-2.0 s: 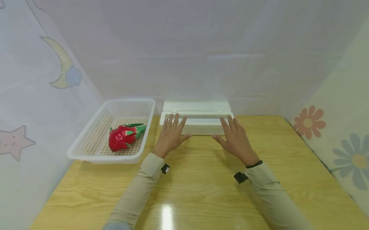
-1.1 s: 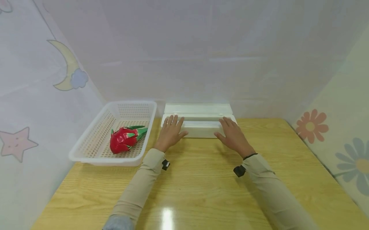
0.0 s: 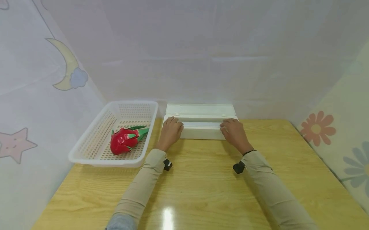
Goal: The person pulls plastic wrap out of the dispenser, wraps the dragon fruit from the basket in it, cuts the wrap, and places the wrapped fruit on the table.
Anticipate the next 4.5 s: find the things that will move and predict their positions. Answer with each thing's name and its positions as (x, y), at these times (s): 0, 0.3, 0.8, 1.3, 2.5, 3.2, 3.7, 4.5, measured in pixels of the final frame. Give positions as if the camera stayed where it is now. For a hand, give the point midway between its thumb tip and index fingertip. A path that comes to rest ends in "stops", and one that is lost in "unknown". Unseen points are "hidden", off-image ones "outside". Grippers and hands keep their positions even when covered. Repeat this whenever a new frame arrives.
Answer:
clear plastic wrap sheet: (202, 125) (202, 125) (202, 125) (203, 125) (203, 123) (205, 121) (205, 118) (206, 118)
left hand: (186, 126) (186, 124) (186, 123) (185, 123) (183, 119) (183, 114) (182, 113) (181, 111)
right hand: (225, 128) (225, 125) (226, 125) (227, 122) (230, 120) (233, 118) (234, 116) (236, 114)

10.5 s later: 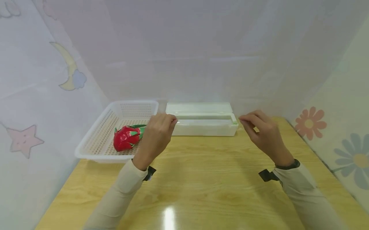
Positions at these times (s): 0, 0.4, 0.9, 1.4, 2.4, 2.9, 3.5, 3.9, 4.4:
clear plastic wrap sheet: (206, 122) (205, 134) (203, 148) (201, 152) (200, 154) stops
left hand: (179, 121) (182, 141) (181, 166) (180, 180) (177, 185) (177, 187) (180, 182) (180, 174) (176, 165)
right hand: (246, 121) (242, 142) (237, 172) (232, 184) (233, 189) (231, 185) (232, 181) (234, 173) (236, 164)

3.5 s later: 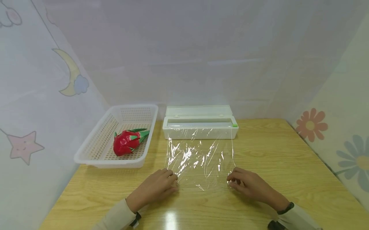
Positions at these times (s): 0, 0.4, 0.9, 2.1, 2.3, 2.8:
left hand: (180, 186) (180, 178) (176, 169) (158, 149) (155, 148) (149, 143)
right hand: (233, 184) (235, 176) (237, 167) (238, 152) (237, 150) (237, 146)

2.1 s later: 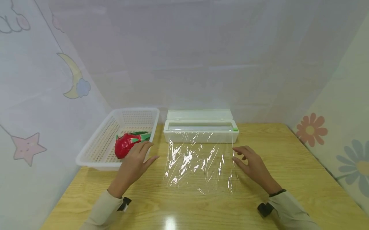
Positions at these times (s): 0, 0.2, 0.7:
left hand: (159, 152) (156, 150) (150, 145)

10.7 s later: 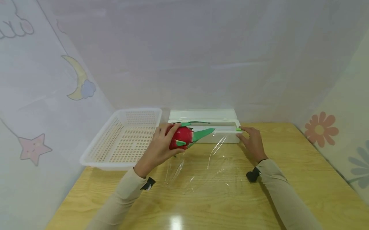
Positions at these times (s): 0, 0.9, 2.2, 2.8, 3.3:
red and green dragon fruit: (183, 137) (198, 148) (204, 155) stops
left hand: (186, 139) (202, 149) (208, 157) stops

